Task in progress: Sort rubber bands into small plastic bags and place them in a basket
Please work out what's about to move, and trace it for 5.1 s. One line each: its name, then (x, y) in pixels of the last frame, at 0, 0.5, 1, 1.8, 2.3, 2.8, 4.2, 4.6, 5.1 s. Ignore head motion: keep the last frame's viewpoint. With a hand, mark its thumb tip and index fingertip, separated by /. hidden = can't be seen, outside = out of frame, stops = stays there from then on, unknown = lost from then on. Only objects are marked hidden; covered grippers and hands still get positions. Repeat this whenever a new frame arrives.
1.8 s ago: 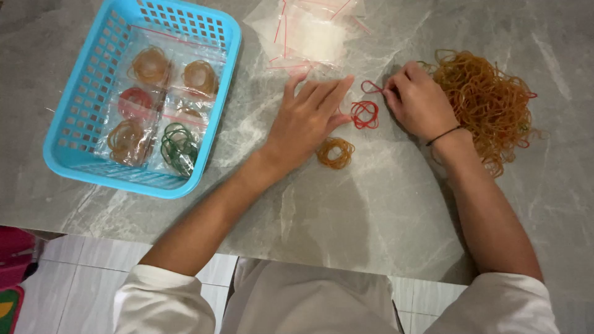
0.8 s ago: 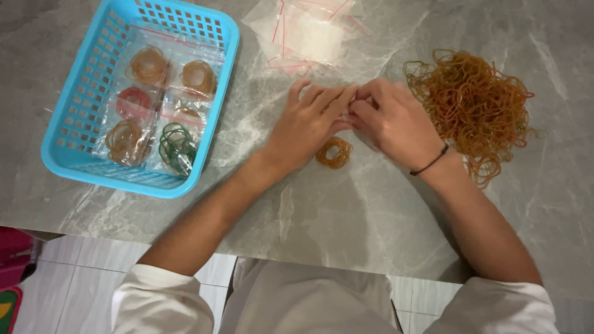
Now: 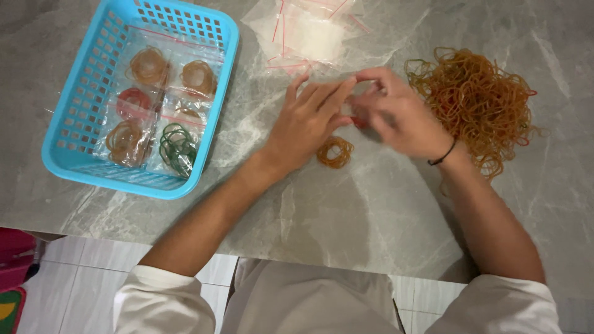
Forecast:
red rubber band: hidden (364, 111) (369, 99) (377, 81) (372, 87) hidden hidden hidden hidden
left hand: (356, 120)/(353, 81) (351, 117)/(352, 77) (350, 119)/(352, 78) (350, 118)/(352, 80) (351, 118)/(354, 81) (352, 128)/(359, 95) (354, 116)/(359, 85) stops
right hand: (365, 110)/(349, 105) (374, 119)/(379, 114) (393, 87)/(392, 81) (389, 93)/(389, 89) (388, 92)/(396, 87) (367, 120)/(378, 116) (351, 130)/(338, 115) (351, 126)/(344, 103) (350, 121)/(341, 111)

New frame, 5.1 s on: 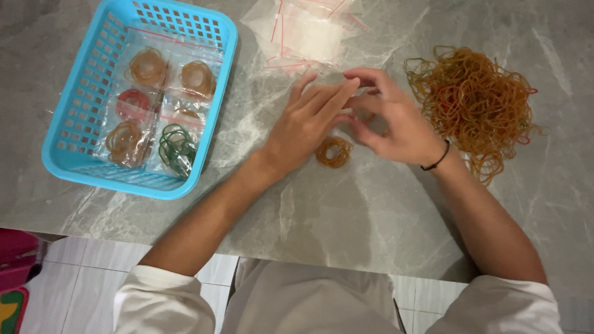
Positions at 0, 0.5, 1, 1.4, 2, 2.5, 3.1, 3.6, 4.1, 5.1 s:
small clear zip bag: (343, 107) (332, 101) (335, 104) (336, 104) (345, 106) (343, 107) (343, 108) (339, 113) (337, 114) (334, 110)
red rubber band: hidden hidden hidden hidden hidden hidden hidden (363, 112) (371, 91) (370, 100)
left hand: (350, 112)/(354, 84) (354, 117)/(341, 67) (335, 90)/(339, 85) (330, 88)/(340, 85) (362, 138)/(356, 80) (354, 125)/(352, 86) (355, 122)/(356, 88) (347, 120)/(352, 91) (343, 121)/(353, 92) (342, 117)/(351, 77)
right hand: (348, 121)/(339, 111) (350, 104)/(346, 97) (352, 111)/(349, 91) (361, 99)/(348, 113) (346, 116)/(351, 97) (342, 114)/(346, 99) (353, 104)/(349, 98) (368, 106)/(370, 102) (387, 81)/(388, 80) (385, 90)/(390, 92)

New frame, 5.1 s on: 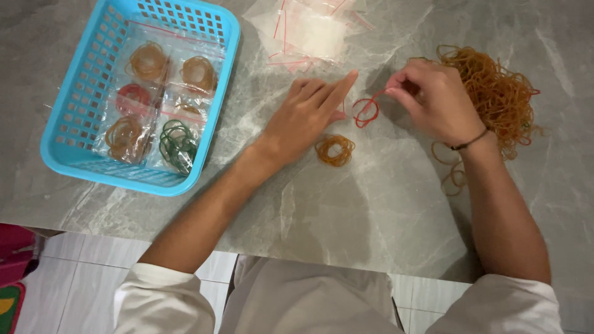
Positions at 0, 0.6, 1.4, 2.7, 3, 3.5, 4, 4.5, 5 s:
red rubber band: (373, 99) (352, 96) (348, 106) hidden hidden hidden hidden hidden hidden
red rubber band: hidden hidden hidden (366, 111) (366, 114) (374, 88) (375, 84) (367, 85) (356, 101)
right hand: (388, 89)/(393, 91) (372, 93)/(371, 95) (352, 103)/(352, 96) (395, 93)/(373, 91) (373, 104)/(377, 103) (389, 90)/(391, 87) (387, 90)/(391, 87) (387, 93)/(390, 91) (369, 99)/(381, 99)

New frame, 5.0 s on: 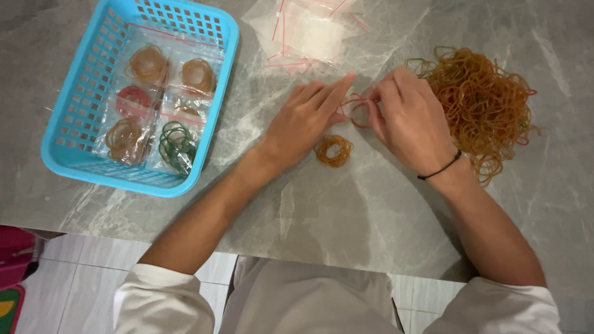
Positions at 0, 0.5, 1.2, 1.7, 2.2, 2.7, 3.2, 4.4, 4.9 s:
right hand: (368, 100)/(380, 100) (369, 104)/(374, 99) (344, 112)/(346, 111) (357, 105)/(342, 102) (346, 104)/(346, 104) (375, 117)/(373, 98) (372, 108)/(379, 104) (349, 104)/(351, 103) (348, 108)/(341, 104)

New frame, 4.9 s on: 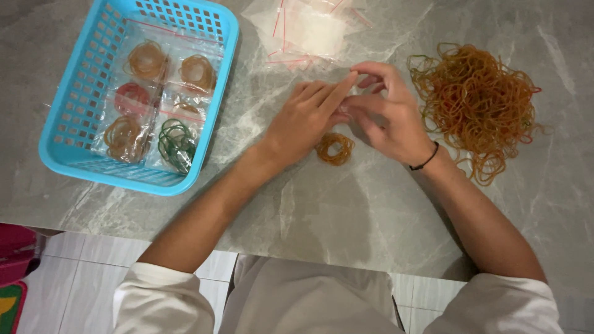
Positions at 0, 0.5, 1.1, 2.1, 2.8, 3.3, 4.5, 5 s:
small clear zip bag: (342, 109) (345, 108) (349, 107) (344, 94) (342, 103) (350, 93) (371, 83) (375, 84)
left hand: (349, 117)/(353, 79) (351, 116)/(362, 87) (352, 118)/(359, 82) (339, 88)/(343, 80) (339, 85)/(343, 81) (346, 102)/(342, 85) (357, 65)/(351, 53) (362, 59)/(357, 48)
right hand: (349, 106)/(342, 102) (357, 121)/(340, 127) (364, 119)/(342, 118) (368, 88)/(367, 75) (369, 113)/(353, 110) (375, 81)/(368, 80) (393, 69)/(402, 60) (390, 66)/(391, 70)

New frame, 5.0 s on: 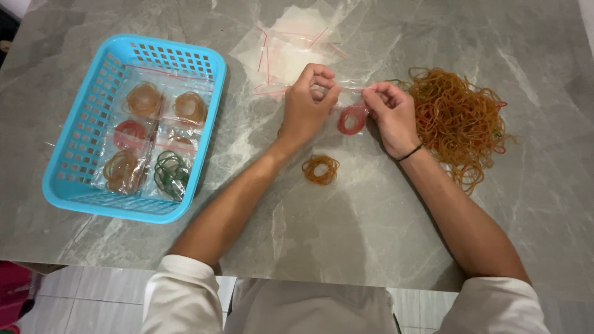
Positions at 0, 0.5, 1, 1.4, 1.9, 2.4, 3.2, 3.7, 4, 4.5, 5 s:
small clear zip bag: (352, 108) (352, 109) (352, 111) (352, 112) (351, 116) (350, 114) (351, 116) (350, 118) (349, 116) (356, 103) (362, 95)
left hand: (337, 87)/(332, 78) (335, 89)/(328, 81) (344, 93)/(337, 79) (346, 97)/(338, 83) (349, 96)/(337, 89) (346, 95)/(332, 85) (350, 98)/(336, 91) (352, 98)/(332, 94) (353, 96)/(339, 85) (361, 103)/(348, 81) (361, 100)/(357, 92)
right hand: (364, 92)/(366, 94) (368, 91)/(368, 96) (365, 92)/(366, 98) (363, 94)/(364, 102) (358, 98)/(360, 104) (362, 96)/(364, 100) (359, 97)/(361, 102) (358, 98)/(359, 104) (361, 98)/(364, 103) (366, 92)/(366, 87) (377, 94)/(375, 94)

